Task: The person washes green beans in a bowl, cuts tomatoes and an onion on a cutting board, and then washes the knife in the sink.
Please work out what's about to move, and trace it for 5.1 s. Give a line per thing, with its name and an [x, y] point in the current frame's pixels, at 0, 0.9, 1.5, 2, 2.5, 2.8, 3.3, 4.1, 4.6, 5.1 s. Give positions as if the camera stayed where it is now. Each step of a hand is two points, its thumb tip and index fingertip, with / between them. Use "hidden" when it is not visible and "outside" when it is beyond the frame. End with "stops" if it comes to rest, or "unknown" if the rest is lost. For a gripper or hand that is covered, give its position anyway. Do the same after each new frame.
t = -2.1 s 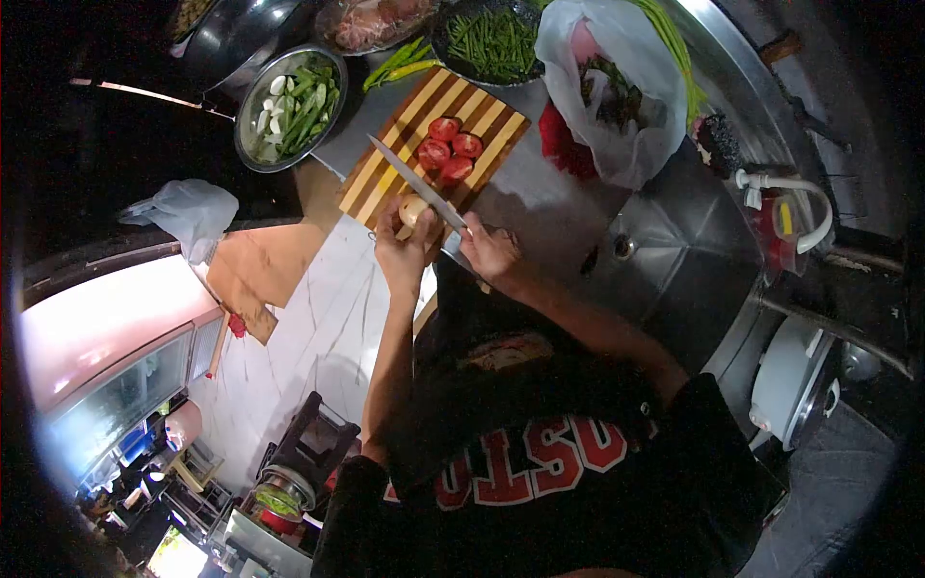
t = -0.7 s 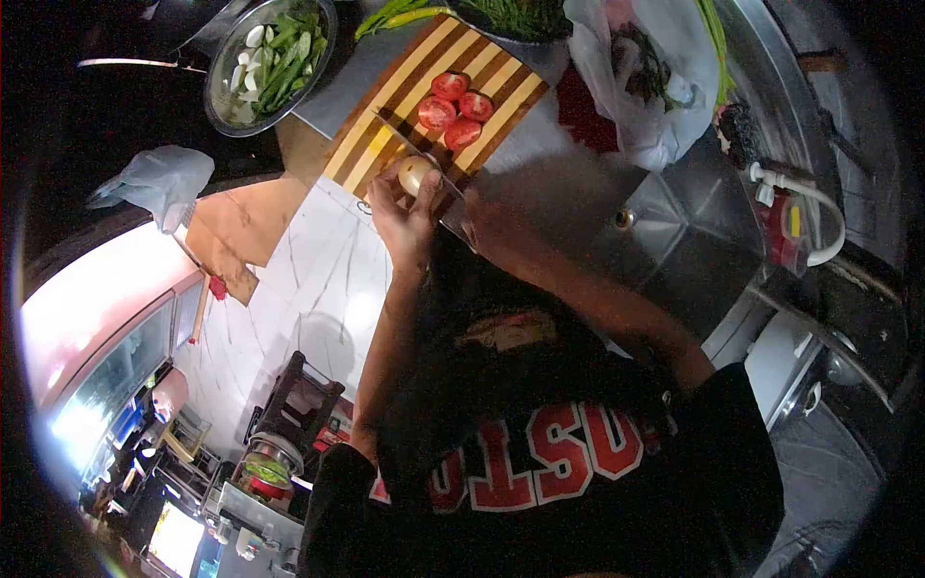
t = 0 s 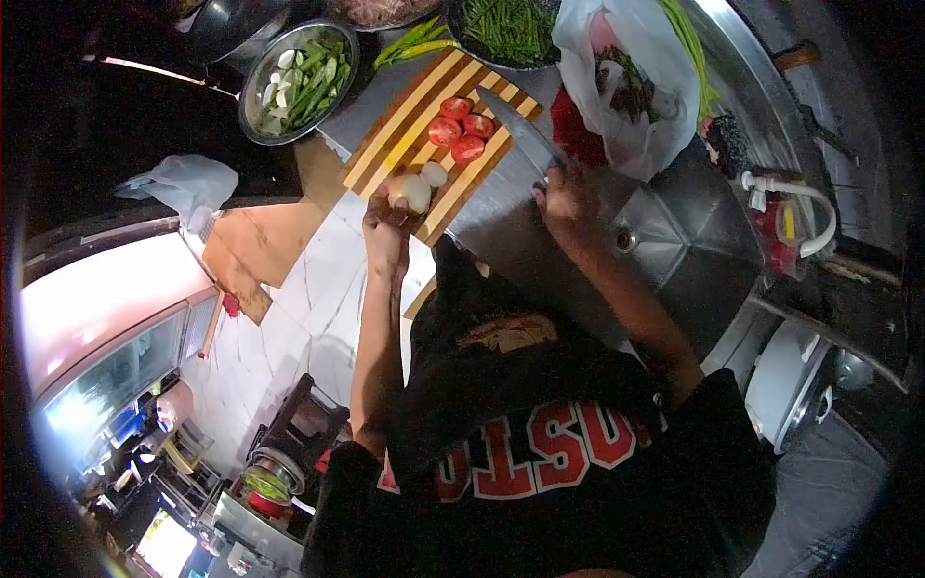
onion: [410, 192] [431, 174] [406, 179] [429, 181] [423, 182] [419, 179] [423, 185] [418, 183] [399, 197] [407, 185]
left hand: [405, 196]/[398, 174] [404, 167]/[417, 147] [411, 184]/[399, 158] [446, 191]/[420, 161] [425, 189]/[414, 161] [434, 185]/[403, 160] [442, 190]/[406, 175] [419, 185]/[405, 159] [366, 173]/[405, 153] [364, 165]/[403, 156]
right hand: [543, 181]/[553, 161] [619, 87]/[621, 77] [539, 164]/[550, 142] [456, 167]/[467, 158] [461, 157]/[457, 153] [452, 173]/[459, 157] [450, 174]/[456, 157] [444, 169]/[443, 162] [468, 151]/[458, 150] [465, 153]/[465, 132]

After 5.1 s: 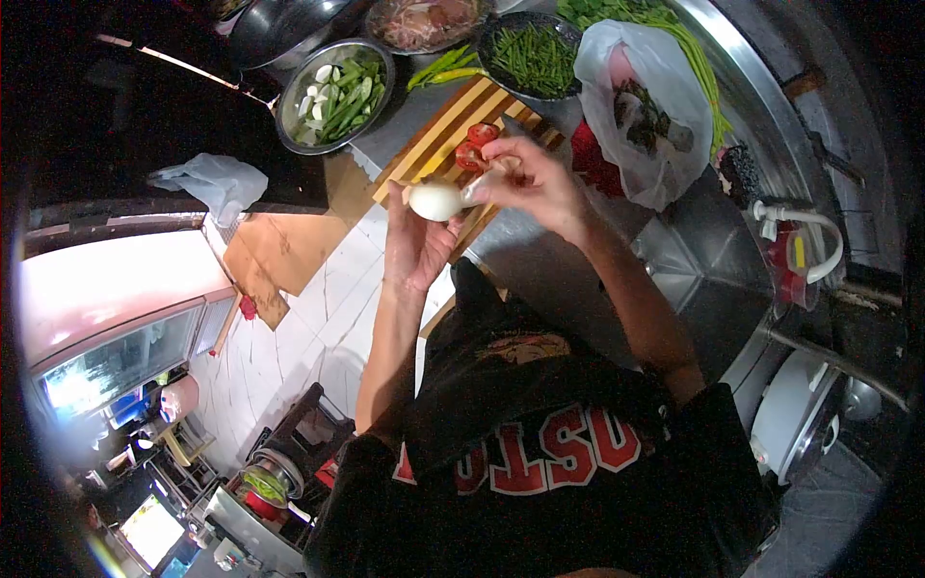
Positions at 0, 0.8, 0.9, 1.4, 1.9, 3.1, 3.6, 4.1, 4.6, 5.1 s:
onion: [435, 201] [451, 205] [452, 206] [459, 211] [469, 216] [462, 195] [465, 202] [467, 210] [471, 212] [476, 213]
left hand: [397, 180]/[433, 174] [414, 177]/[457, 184] [415, 177]/[458, 186] [435, 182]/[470, 193] [438, 187]/[483, 190] [421, 179]/[466, 169] [428, 177]/[473, 178] [438, 186]/[478, 193] [437, 188]/[478, 194] [463, 209]/[474, 180]
right hand: [489, 175]/[490, 156] [480, 205]/[484, 190] [480, 205]/[484, 190] [484, 206]/[494, 192] [490, 182]/[482, 180] [505, 192]/[510, 176] [494, 204]/[496, 181] [491, 221]/[491, 194] [498, 202]/[508, 185] [664, 112]/[671, 110]

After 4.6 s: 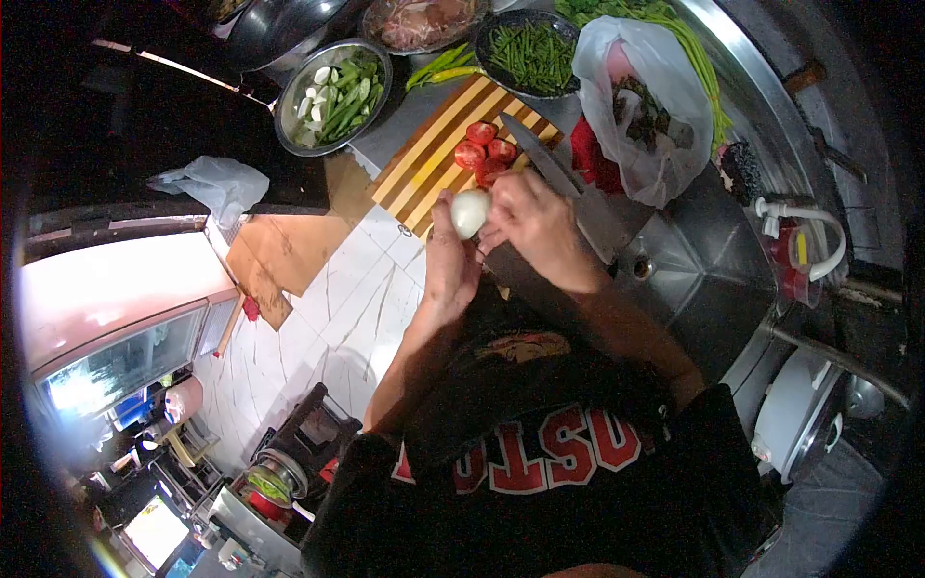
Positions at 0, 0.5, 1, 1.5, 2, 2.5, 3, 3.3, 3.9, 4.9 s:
kitchen knife: [555, 173] [555, 173] [555, 173] [555, 173] [555, 173] [524, 179] [473, 194] [464, 191] [465, 196] [556, 146]
onion: [468, 212] [473, 213] [423, 213] [411, 218] [426, 209] [447, 212] [447, 210] [443, 209] stops
left hand: [434, 189]/[476, 194] [459, 209]/[471, 180] [436, 221]/[410, 192] [430, 223]/[402, 199] [432, 213]/[412, 189] [457, 213]/[434, 198] [463, 212]/[438, 200] [459, 210]/[437, 204] [458, 209]/[438, 201] [427, 212]/[420, 191]
right hand: [495, 202]/[504, 184] [663, 108]/[669, 106] [659, 101]/[662, 96] [657, 93]/[658, 93] [594, 163]/[602, 135] [535, 231]/[540, 214] [488, 243]/[496, 222] [484, 235]/[488, 215] [474, 235]/[479, 219] [533, 171]/[547, 159]

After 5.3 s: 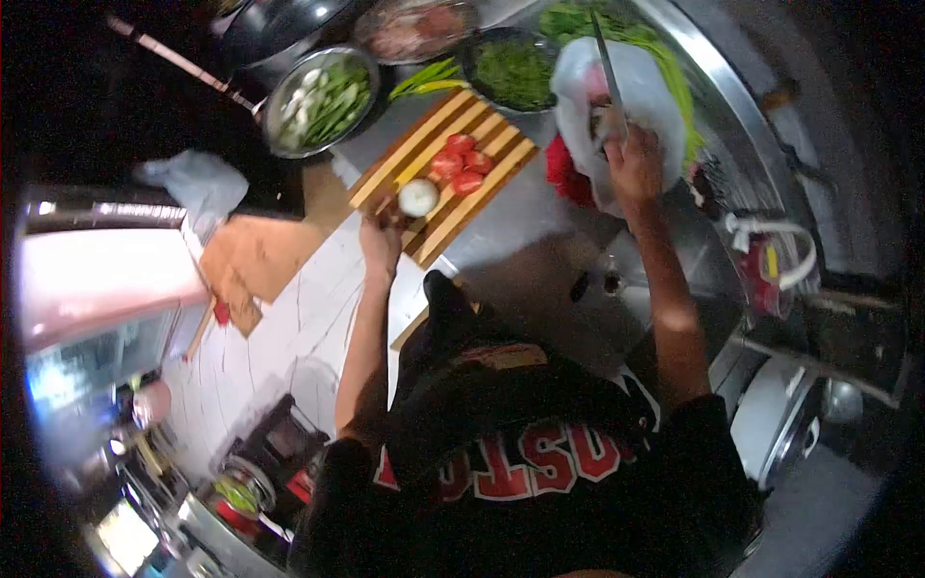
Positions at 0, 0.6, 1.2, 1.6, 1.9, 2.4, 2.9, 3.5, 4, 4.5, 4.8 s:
kitchen knife: [616, 101] [442, 214] [438, 209] [446, 205] [437, 215] [435, 217] [477, 209] [496, 209] [482, 224] [473, 243] [477, 238]
onion: [418, 197] [420, 198] [425, 196] [410, 195] [408, 198] [409, 196] [421, 175] [434, 187] [423, 208] [428, 218] [429, 219]
left hand: [392, 207]/[389, 193] [414, 199]/[398, 199] [421, 198]/[404, 195] [412, 205]/[387, 181] [401, 205]/[386, 200] [406, 209]/[389, 200] [407, 167]/[402, 153] [445, 203]/[420, 176] [414, 221]/[403, 205] [430, 230]/[415, 220] [428, 228]/[414, 221]
right hand: [602, 135]/[621, 127] [464, 240]/[470, 234] [454, 226]/[462, 217] [464, 223]/[473, 215] [461, 236]/[471, 225] [457, 235]/[464, 224] [495, 238]/[504, 224] [514, 239]/[522, 231] [503, 250]/[514, 250] [501, 269]/[507, 262] [503, 262]/[513, 253]

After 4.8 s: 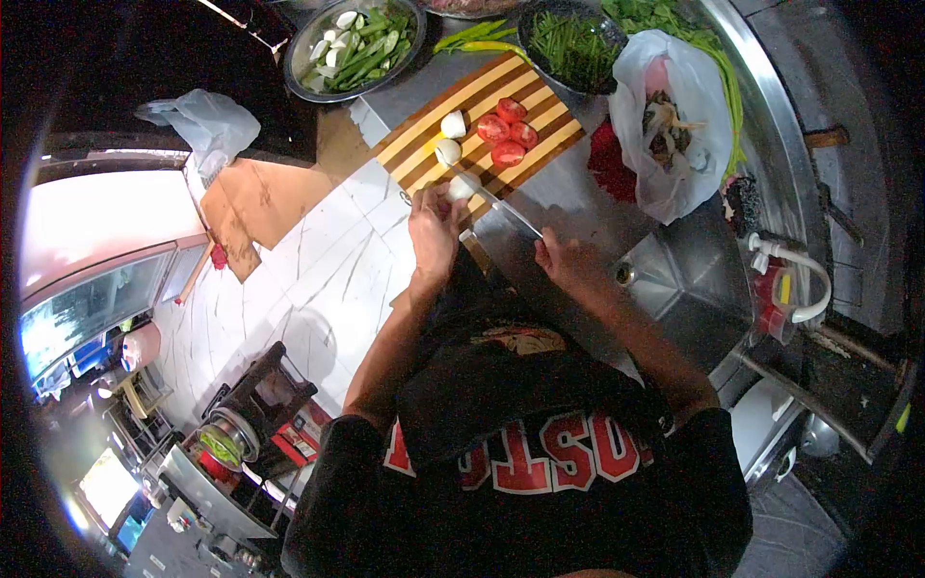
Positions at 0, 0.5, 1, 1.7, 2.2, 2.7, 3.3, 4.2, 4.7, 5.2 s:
kitchen knife: [515, 217] [526, 186] [551, 138] [549, 134] [550, 116] [550, 115] [543, 107] [548, 115] stops
onion: [461, 186] [465, 168] [479, 155] [470, 141] stops
left hand: [462, 198]/[448, 188] [480, 192]/[452, 162] [507, 173]/[478, 100] [394, 189]/[389, 177] [367, 160]/[364, 154] [331, 114]/[323, 113] [308, 115]/[290, 118] [331, 86]/[319, 75] [289, 18]/[287, 20] outside
right hand: [537, 246]/[548, 237] [548, 208]/[560, 205] [564, 166]/[571, 167] [559, 166]/[565, 158] [558, 162]/[568, 141] [577, 123]/[586, 120] [586, 103]/[577, 111] [599, 84]/[591, 81] [580, 96]/[573, 105] [606, 139]/[598, 140]

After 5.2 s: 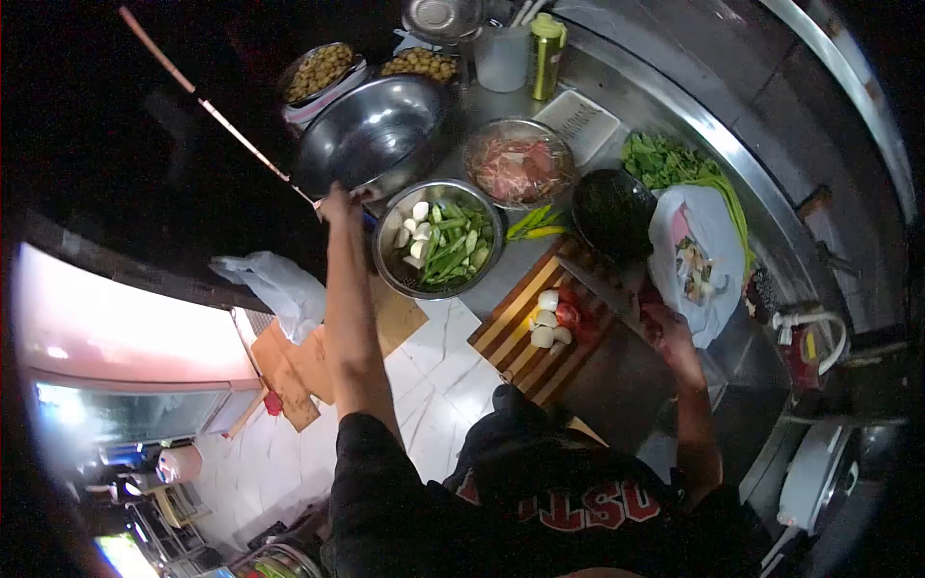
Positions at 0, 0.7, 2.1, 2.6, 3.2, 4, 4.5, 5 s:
kitchen knife: [619, 303] [619, 303] [619, 303] [627, 308] [661, 328] [741, 408] [746, 410] [746, 393]
onion: [548, 322] [548, 322] [548, 322] [548, 322] [524, 332] [550, 334] stops
large empty steel basin: [371, 139] [363, 137] [386, 125] stops
left hand: [337, 177]/[342, 176] [328, 180]/[331, 177] [438, 335]/[442, 332] [476, 330]/[482, 333] [457, 336]/[469, 336] [691, 403]/[688, 392] [732, 403]/[732, 401] [734, 385]/[732, 387]
right hand: [655, 304]/[648, 305] [640, 330]/[638, 325] [631, 344]/[632, 340] [638, 325]/[648, 301] [654, 367]/[661, 356] [718, 419]/[721, 418] [766, 370]/[765, 368] [766, 340]/[771, 336]

